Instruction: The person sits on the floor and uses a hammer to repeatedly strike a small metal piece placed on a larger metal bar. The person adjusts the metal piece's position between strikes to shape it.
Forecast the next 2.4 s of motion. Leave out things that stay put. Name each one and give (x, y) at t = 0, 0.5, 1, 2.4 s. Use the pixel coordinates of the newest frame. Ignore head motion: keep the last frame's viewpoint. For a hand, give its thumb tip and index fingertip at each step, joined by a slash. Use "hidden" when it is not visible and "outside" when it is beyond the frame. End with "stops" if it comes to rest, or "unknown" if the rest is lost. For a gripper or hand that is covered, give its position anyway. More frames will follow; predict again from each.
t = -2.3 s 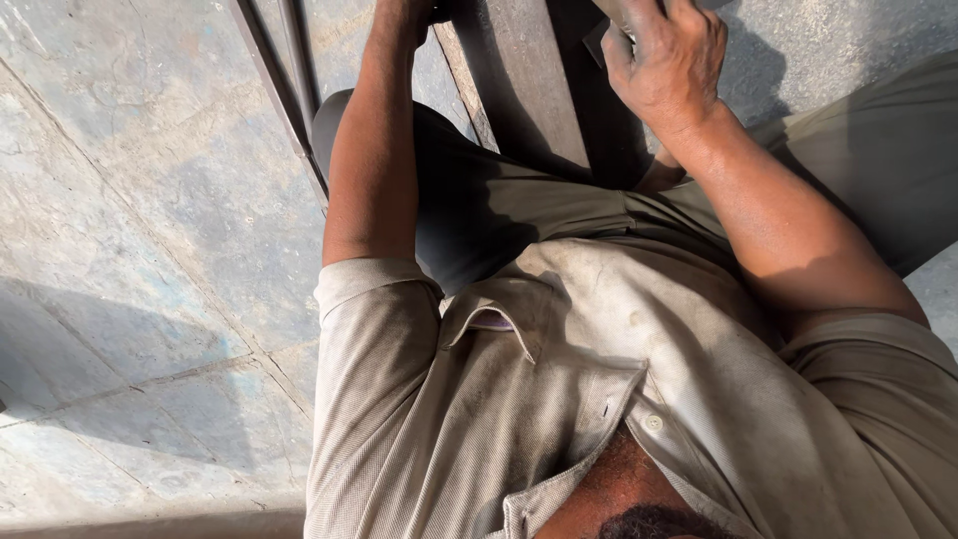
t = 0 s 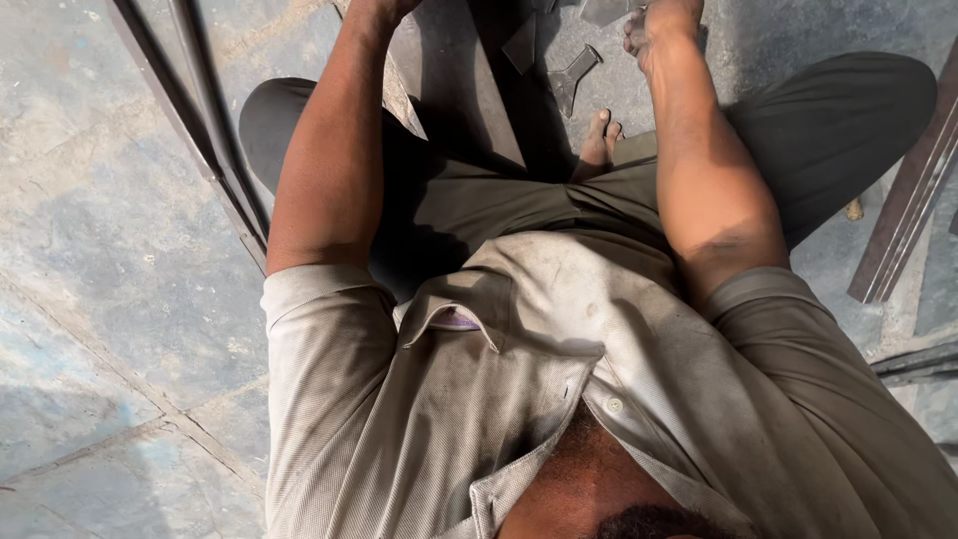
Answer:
wooden mallet: (636, 30) outside outside outside

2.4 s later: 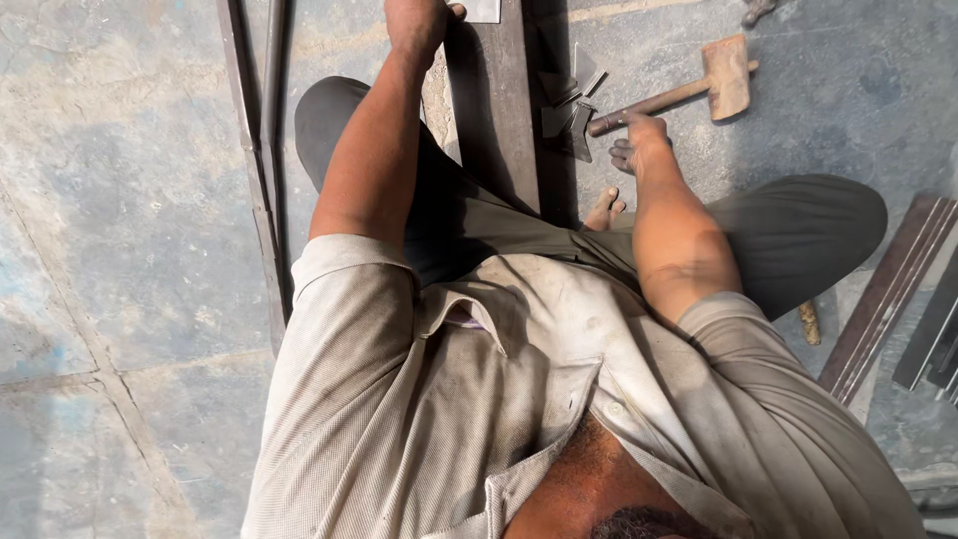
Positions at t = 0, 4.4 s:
wooden mallet: (695, 88) (556, 90)
small flat sheet metal piece: (477, 10) (491, 33)
left hand: outside/(443, 4) (480, 20)/outside
right hand: (615, 98)/(607, 115) (558, 113)/(569, 104)

